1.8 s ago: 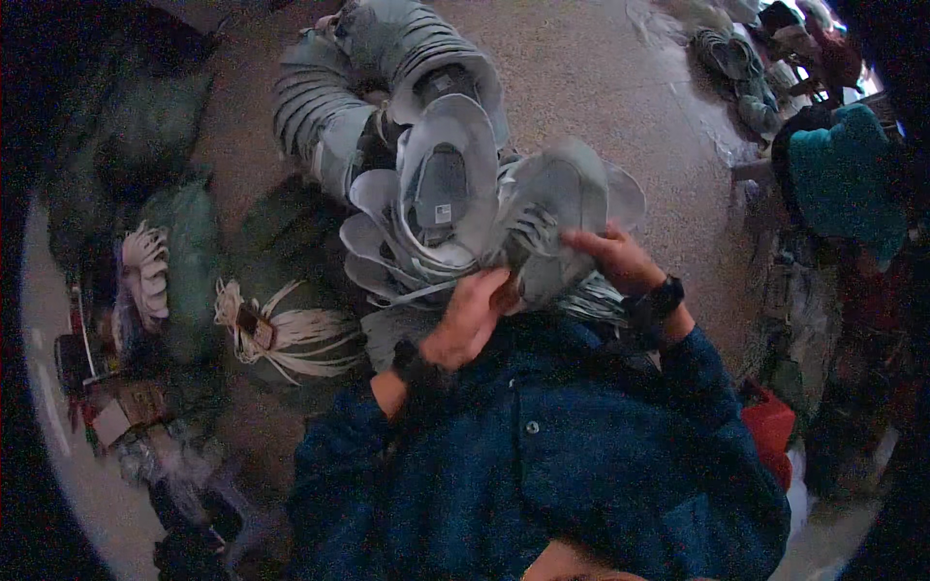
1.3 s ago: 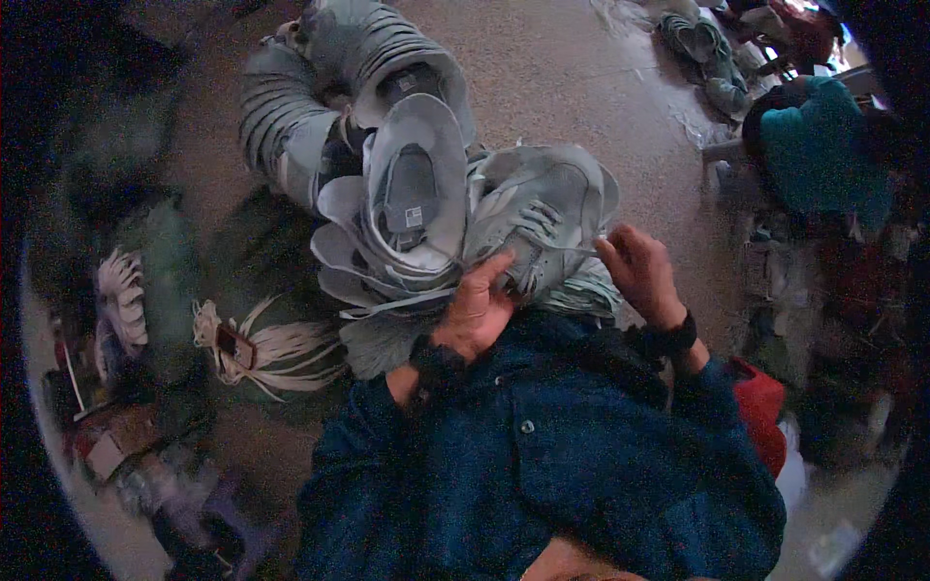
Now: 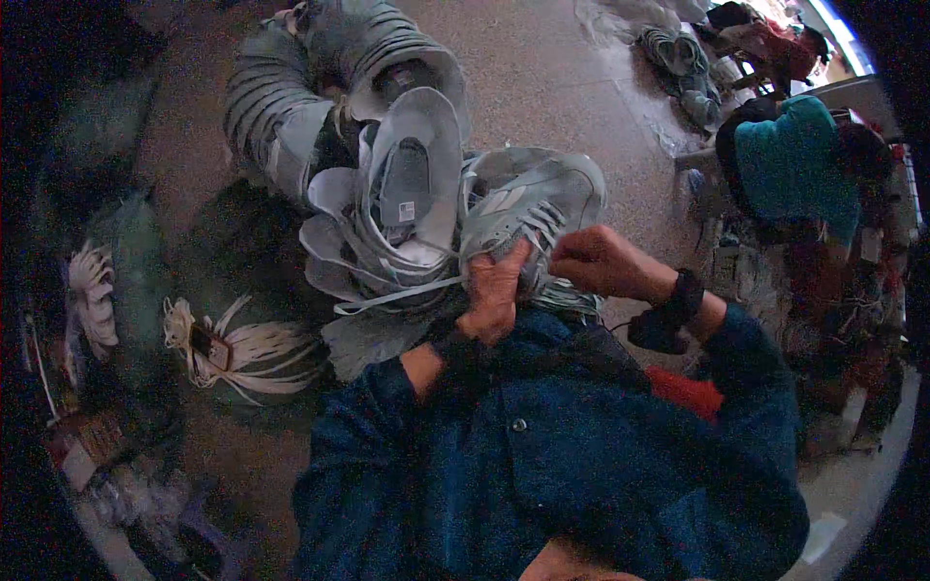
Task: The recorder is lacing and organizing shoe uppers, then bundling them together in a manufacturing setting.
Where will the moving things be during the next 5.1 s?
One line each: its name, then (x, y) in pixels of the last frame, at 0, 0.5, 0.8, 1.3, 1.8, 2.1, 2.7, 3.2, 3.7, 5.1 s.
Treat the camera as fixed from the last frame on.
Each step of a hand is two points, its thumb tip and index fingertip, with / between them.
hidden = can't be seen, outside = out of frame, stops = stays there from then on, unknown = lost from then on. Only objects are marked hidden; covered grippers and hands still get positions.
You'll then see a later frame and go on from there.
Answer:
grey-green sneaker upper: (532, 218) (510, 227) (492, 228) (534, 219) (531, 217) (520, 216) (511, 220) (531, 213) (531, 220) (536, 212)
pale green flat shoelace: (542, 232) (525, 215) (463, 190) (540, 233) (548, 217) (527, 212) (519, 206) (541, 219) (539, 222) (531, 219)
left hand: (528, 238)/(506, 233) (528, 234)/(512, 231) (516, 220)/(508, 230) (527, 237)/(519, 222) (521, 237)/(525, 227) (531, 264)/(523, 232) (512, 242)/(516, 236) (535, 263)/(523, 222) (526, 234)/(536, 232) (520, 233)/(528, 224)
right hand: (555, 268)/(560, 273) (525, 167)/(492, 180) (481, 184)/(476, 192) (576, 267)/(577, 273) (604, 229)/(602, 229) (544, 219)/(543, 218) (537, 224)/(545, 222) (555, 246)/(567, 242) (546, 259)/(556, 247) (540, 245)/(545, 239)

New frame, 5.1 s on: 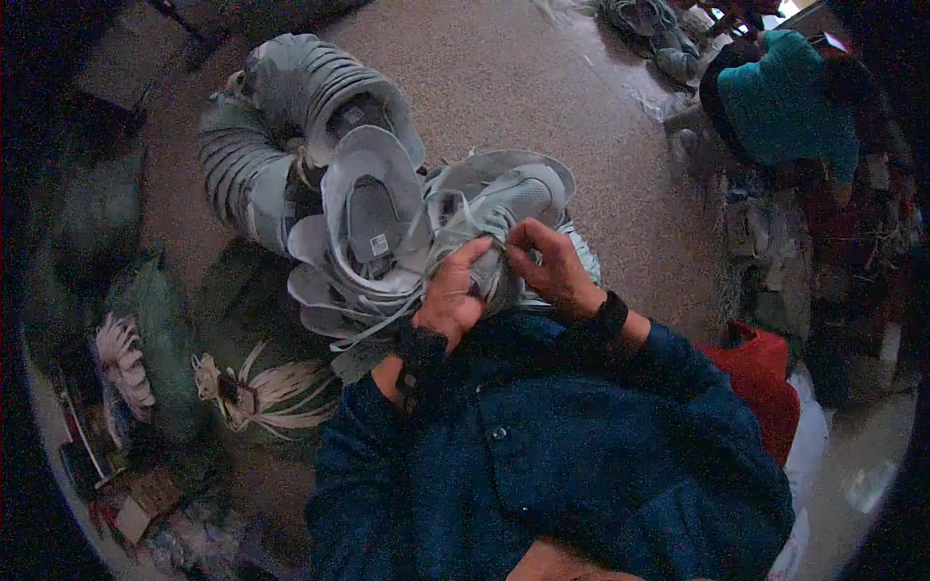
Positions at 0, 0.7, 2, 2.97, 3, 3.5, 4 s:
pale green flat shoelace: (496, 228) (519, 237) (505, 237) (524, 257) (528, 256) (535, 249) (510, 246)
left hand: (484, 246)/(493, 233) (456, 227)/(481, 221) (477, 310)/(465, 295) (465, 290)/(466, 275) (467, 285)/(470, 273) (482, 284)/(486, 269) (479, 264)/(488, 256)
right hand: (509, 252)/(514, 244) (661, 322)/(668, 315) (524, 245)/(520, 257) (665, 234)/(653, 232) (683, 227)/(670, 225) (793, 232)/(783, 218) (528, 273)/(518, 267)

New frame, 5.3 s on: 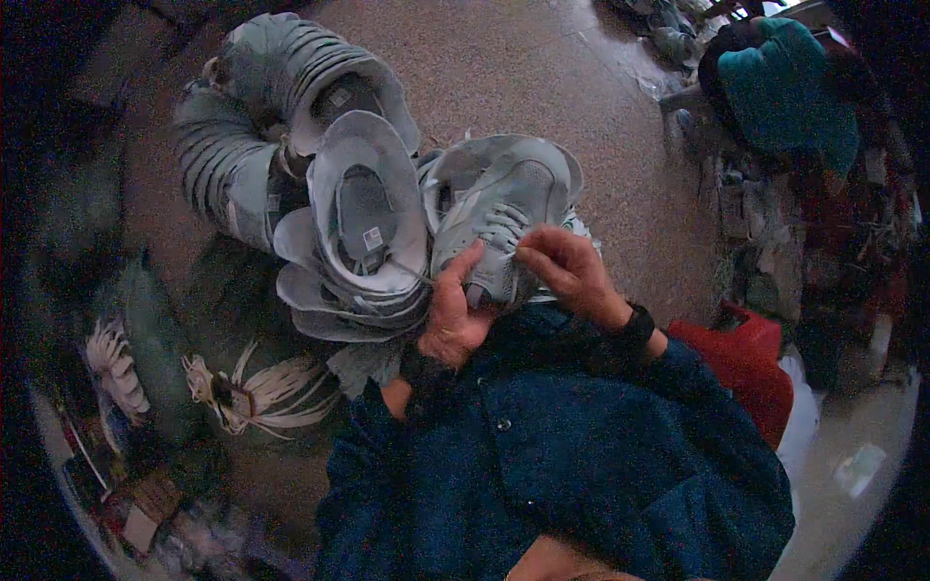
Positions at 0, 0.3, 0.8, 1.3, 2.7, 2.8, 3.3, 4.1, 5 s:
grey-green sneaker upper: (500, 221) (500, 221) (502, 223) (501, 223) (481, 226) (487, 230) (495, 228) (487, 231) (501, 206)
pale green flat shoelace: (503, 229) (506, 230) (508, 232) (507, 231) (488, 236) (488, 238) (496, 231) (458, 213) (501, 207)
left hand: (476, 243)/(497, 237) (478, 245)/(494, 240) (479, 246)/(494, 239) (483, 248)/(496, 237) (503, 268)/(489, 244) (509, 263)/(483, 241) (504, 254)/(473, 235) (489, 252)/(476, 239) (486, 279)/(484, 271)
right hand: (525, 253)/(520, 249) (527, 266)/(527, 259) (529, 261)/(531, 253) (524, 254)/(526, 252) (496, 224)/(500, 219) (467, 206)/(473, 204) (513, 164)/(503, 148) (453, 197)/(460, 191) (531, 239)/(538, 238)

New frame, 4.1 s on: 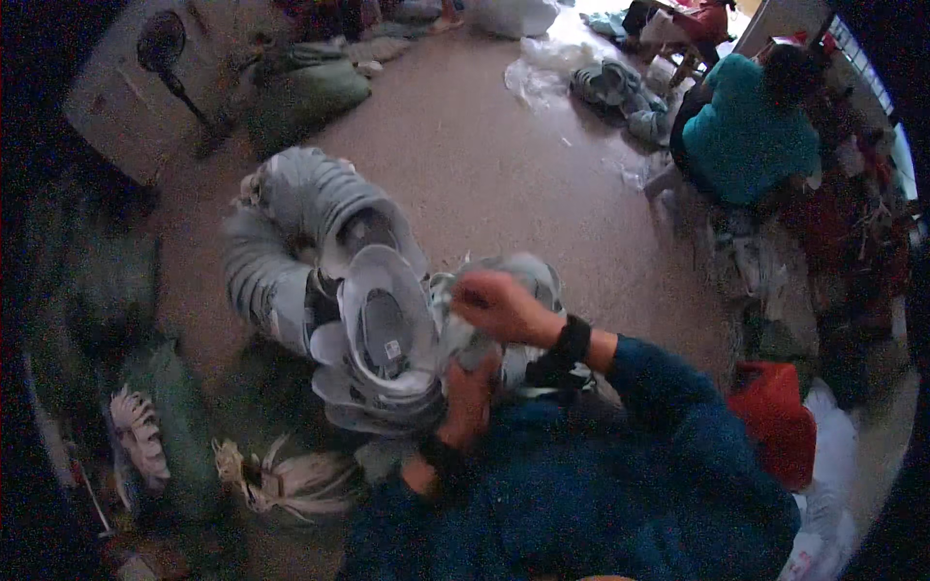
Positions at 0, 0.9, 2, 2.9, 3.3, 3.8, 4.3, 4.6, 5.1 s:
grey-green sneaker upper: (491, 337) (499, 314) (502, 312) (504, 311) (504, 309) (503, 306) (500, 306) (505, 308) (509, 313)
pale green flat shoelace: (462, 322) (499, 315) (522, 322) (506, 317) (507, 317) (506, 315) (506, 313) (509, 315) (489, 330)
left hand: (494, 354)/(484, 345) (490, 377)/(489, 370) (512, 350)/(503, 346) (510, 347)/(506, 343) (512, 347)/(505, 345) (517, 350)/(509, 346) (503, 342)/(507, 338) (509, 343)/(517, 333) (326, 317)/(347, 308)
right hand: (457, 310)/(462, 304) (527, 339)/(533, 338) (755, 268)/(744, 264) (531, 342)/(529, 342) (533, 345)/(534, 342) (533, 349)/(535, 346) (521, 355)/(527, 343) (515, 357)/(529, 346) (525, 345)/(537, 332)

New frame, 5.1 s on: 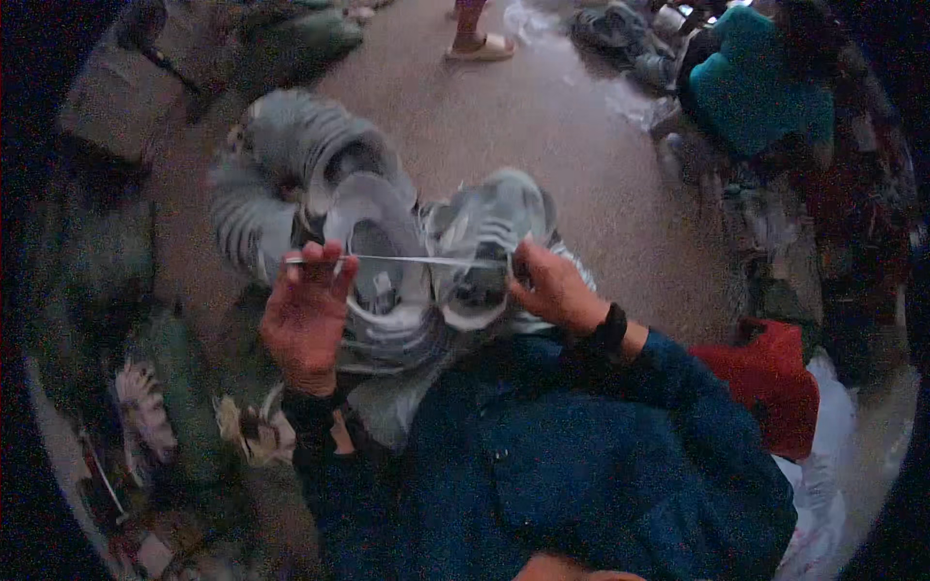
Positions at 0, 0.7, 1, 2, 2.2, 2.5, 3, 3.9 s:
grey-green sneaker upper: (491, 244) (484, 249) (491, 242) (485, 243) (485, 236) (474, 229) (475, 253) (472, 249)
pale green flat shoelace: (465, 260) (486, 240) (491, 247) (485, 248) (482, 245) (460, 250) (489, 236) (466, 244)
left hand: (290, 262)/(310, 249) (471, 285)/(476, 268) (478, 274)/(477, 270) (465, 272)/(459, 245) (468, 263)/(465, 249) (446, 270)/(453, 253) (428, 267)/(434, 257) (445, 249)/(447, 250)
right hand: (510, 278)/(522, 263) (520, 257)/(523, 247) (511, 291)/(521, 284) (500, 282)/(505, 261) (489, 269)/(495, 243) (470, 249)/(469, 241) (602, 189)/(592, 196) (483, 280)/(471, 271)

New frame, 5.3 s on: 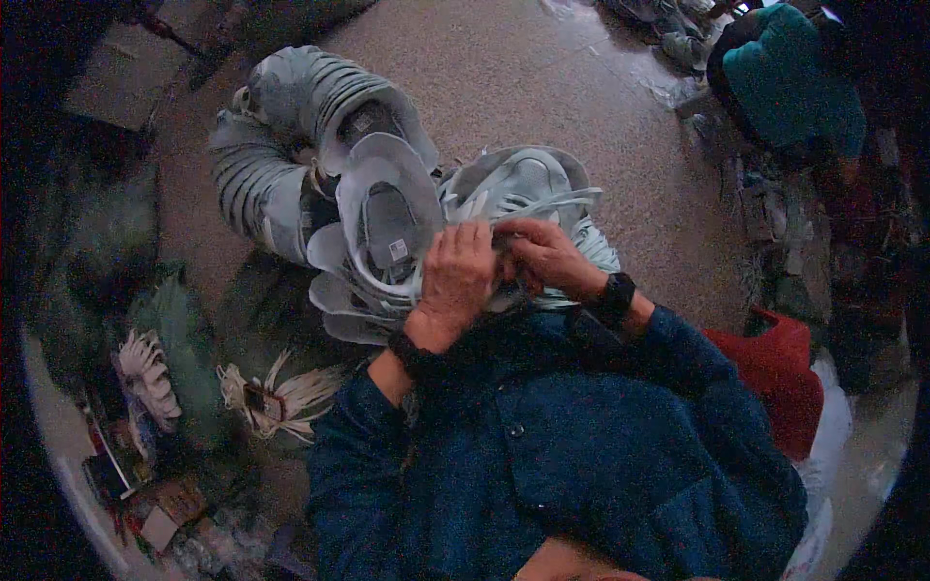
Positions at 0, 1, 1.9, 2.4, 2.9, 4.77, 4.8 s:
pale green flat shoelace: (517, 206) (515, 224) (509, 229) (516, 227) (504, 235) (515, 222) (514, 221)
left hand: (482, 247)/(480, 235) (480, 239)/(475, 232) (475, 234)/(482, 214) (505, 257)/(509, 246) (465, 223)/(469, 206) (519, 263)/(515, 260) (518, 263)/(515, 260)
right hand: (512, 244)/(496, 242) (600, 251)/(602, 241) (538, 281)/(532, 272) (539, 323)/(528, 318) (543, 314)/(538, 310) (547, 253)/(553, 250) (547, 254)/(554, 252)

